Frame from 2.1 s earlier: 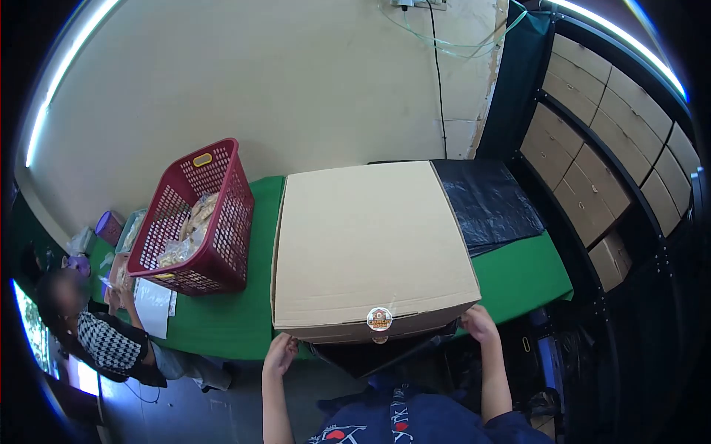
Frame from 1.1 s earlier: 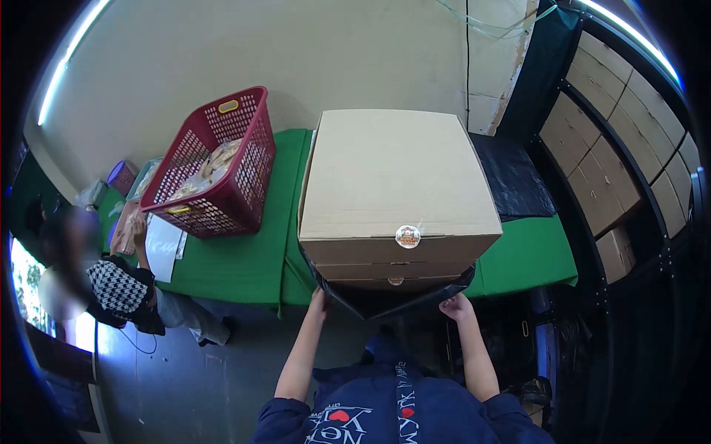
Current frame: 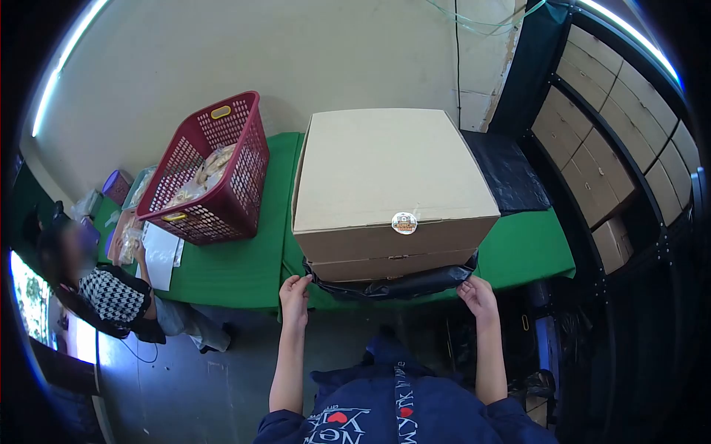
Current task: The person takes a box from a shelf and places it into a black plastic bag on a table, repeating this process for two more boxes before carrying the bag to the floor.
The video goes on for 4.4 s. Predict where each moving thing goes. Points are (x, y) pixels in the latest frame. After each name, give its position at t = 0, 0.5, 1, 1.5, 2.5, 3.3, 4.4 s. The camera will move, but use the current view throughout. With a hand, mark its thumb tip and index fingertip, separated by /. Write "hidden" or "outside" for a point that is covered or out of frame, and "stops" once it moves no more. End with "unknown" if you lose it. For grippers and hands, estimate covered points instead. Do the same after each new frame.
black plastic bag: (391, 287) (390, 298) (391, 293) (400, 297) (440, 290) (454, 282) (461, 268)
left hand: (309, 276)/(300, 276) (328, 302)/(332, 301) (330, 291)/(329, 306) (340, 310)/(335, 300) (426, 304)/(419, 307) (450, 295)/(452, 301) (447, 299)/(447, 304)
right hand: (468, 274)/(464, 273) (449, 297)/(447, 296) (445, 285)/(450, 293) (478, 285)/(464, 291) (479, 262)/(480, 267) (466, 279)/(465, 281) (467, 223)/(468, 225)

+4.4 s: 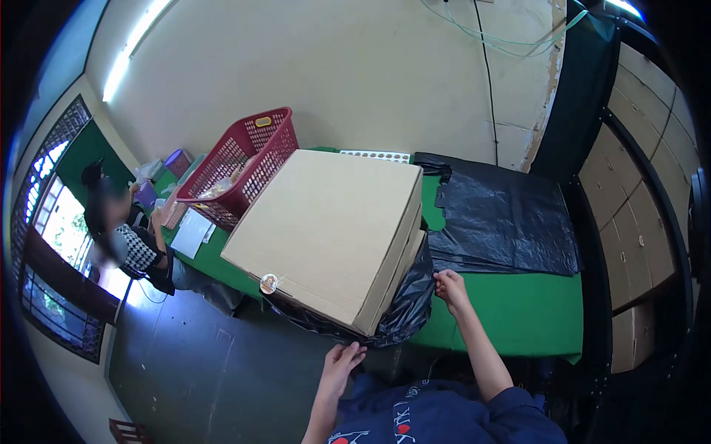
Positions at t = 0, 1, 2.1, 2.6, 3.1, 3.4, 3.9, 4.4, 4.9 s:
stack of brown cardboard boxes: (331, 235) (331, 238) (332, 243) (329, 247) (309, 240) (313, 235) (341, 243) (345, 254) (281, 237)
black plastic bag: (398, 320) (407, 316) (405, 325) (313, 319) (291, 277) (276, 260) (302, 275) (307, 267) (294, 271)
left hand: (354, 343)/(358, 349) (234, 272)/(244, 260) (239, 282)/(239, 278) (277, 286)/(286, 292) (278, 273)/(287, 279) (267, 257)/(270, 256) (289, 249)/(296, 258) (307, 244)/(313, 248) (293, 260)/(296, 261)
right hand: (436, 274)/(437, 277) (429, 235)/(424, 223) (448, 247)/(449, 234) (406, 287)/(412, 275) (334, 303)/(356, 292) (345, 306)/(354, 297) (361, 340)/(393, 333) (299, 331)/(320, 347) (232, 300)/(262, 316)

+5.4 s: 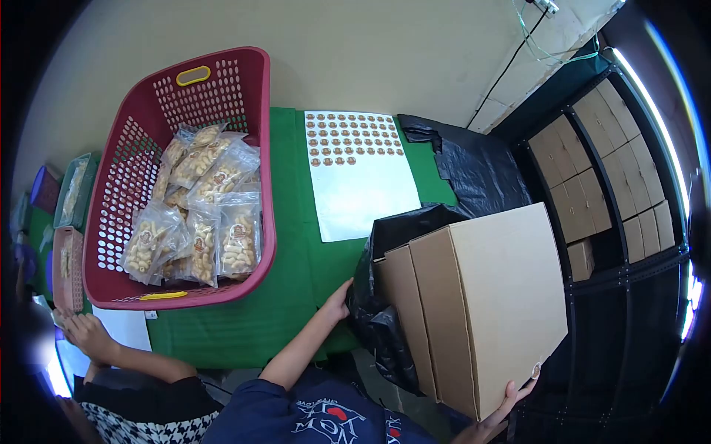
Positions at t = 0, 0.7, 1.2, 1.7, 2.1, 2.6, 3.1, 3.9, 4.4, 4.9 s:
stack of brown cardboard boxes: (478, 309) (477, 317) (478, 304) (490, 318) (492, 313) (490, 303) (487, 304) (481, 299) (506, 312) (510, 307)
black plastic bag: (375, 316) (374, 319) (367, 326) (369, 322) (375, 317) (379, 317) (398, 324) (379, 318) (392, 342) (513, 434)
left hand: (352, 278)/(363, 281) (359, 275)/(371, 282) (357, 256)/(353, 278) (356, 261)/(356, 266) (381, 249)/(379, 246) (361, 266)/(359, 266) (409, 285)/(408, 280) (388, 363)/(389, 357) (410, 389)/(406, 384) outside
right hand: (514, 385)/(533, 370) (518, 398)/(509, 379) (514, 389)/(515, 374) (465, 306)/(478, 251) (453, 299)/(463, 244) (448, 262)/(459, 215) (450, 259)/(460, 213) (448, 245)/(469, 202) (502, 404)/(518, 377) (511, 400)/(539, 386)

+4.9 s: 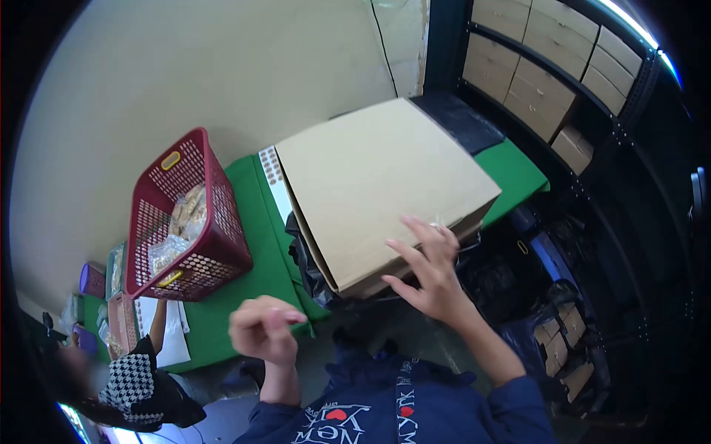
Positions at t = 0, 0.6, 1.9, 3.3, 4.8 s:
stack of brown cardboard boxes: (383, 194) (383, 194) (398, 199) (403, 181) (376, 175)
black plastic bag: (317, 280) (412, 292) (395, 302) (463, 293) (404, 284)
left hand: (274, 307)/(269, 310) (332, 298)/(336, 294) (316, 295)/(320, 291) (337, 269)/(307, 244) (316, 266)/(311, 267)
right hand: (396, 277)/(395, 239) (486, 239)/(486, 252) (492, 219)/(492, 195) (482, 202)/(479, 209) (448, 230)/(446, 232)

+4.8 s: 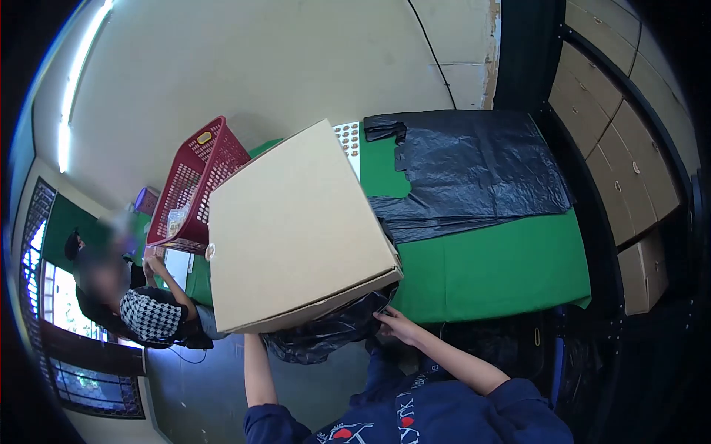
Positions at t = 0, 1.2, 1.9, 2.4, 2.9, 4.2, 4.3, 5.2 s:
stack of brown cardboard boxes: (298, 235) (294, 231) (294, 231) (288, 230) (280, 233) (273, 238) (273, 234) (259, 233)
black plastic bag: (328, 331) (324, 323) (342, 321) (341, 324) (340, 319) (343, 313) (346, 311) (326, 310)
left hand: (237, 288)/(242, 283) (404, 303)/(399, 282) (385, 340)/(378, 310) (217, 328)/(224, 311) (240, 326)/(234, 321) (251, 335)/(250, 329) (251, 335)/(245, 327) (195, 348)/(209, 352)
right hand: (376, 316)/(377, 314) (393, 294)/(390, 293) (429, 252)/(426, 250) (387, 232)/(379, 224) (365, 227)/(349, 235) (359, 256)/(360, 228) (378, 230)/(374, 218) (388, 195)/(385, 166)

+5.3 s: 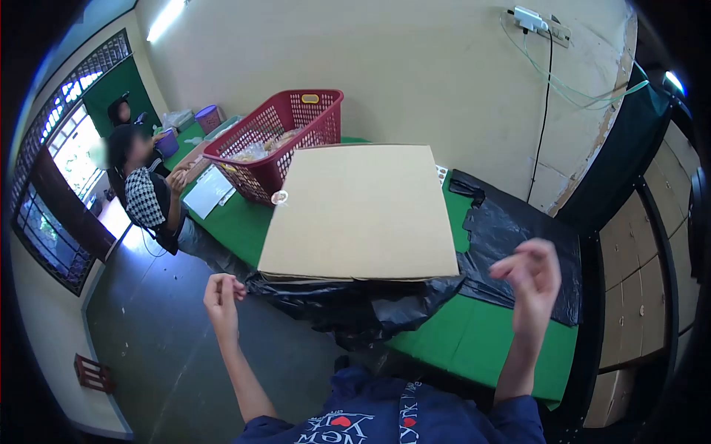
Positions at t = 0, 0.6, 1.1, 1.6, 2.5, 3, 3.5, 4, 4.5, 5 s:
stack of brown cardboard boxes: (361, 214) (361, 214) (361, 214) (372, 207) (376, 237) (381, 241) (374, 240) (374, 235) (431, 267) (419, 263)
black plastic bag: (355, 306) (328, 280) (338, 298) (357, 312) (385, 345) (390, 349) (386, 346) (341, 325) (322, 255) (321, 232)
left hand: (228, 276)/(239, 283) (235, 254)/(228, 241) (283, 194)/(298, 195) (306, 196)/(320, 199) (248, 221)/(273, 209) (300, 219)/(324, 221) (304, 223)/(331, 228) (316, 226)/(332, 220) (338, 204)/(344, 217) (340, 158)/(343, 163)
right hand: (507, 278)/(516, 249) (427, 229)/(425, 217) (393, 299)/(422, 288) (371, 303)/(416, 294) (484, 264)/(490, 240) (521, 283)/(507, 274) unknown

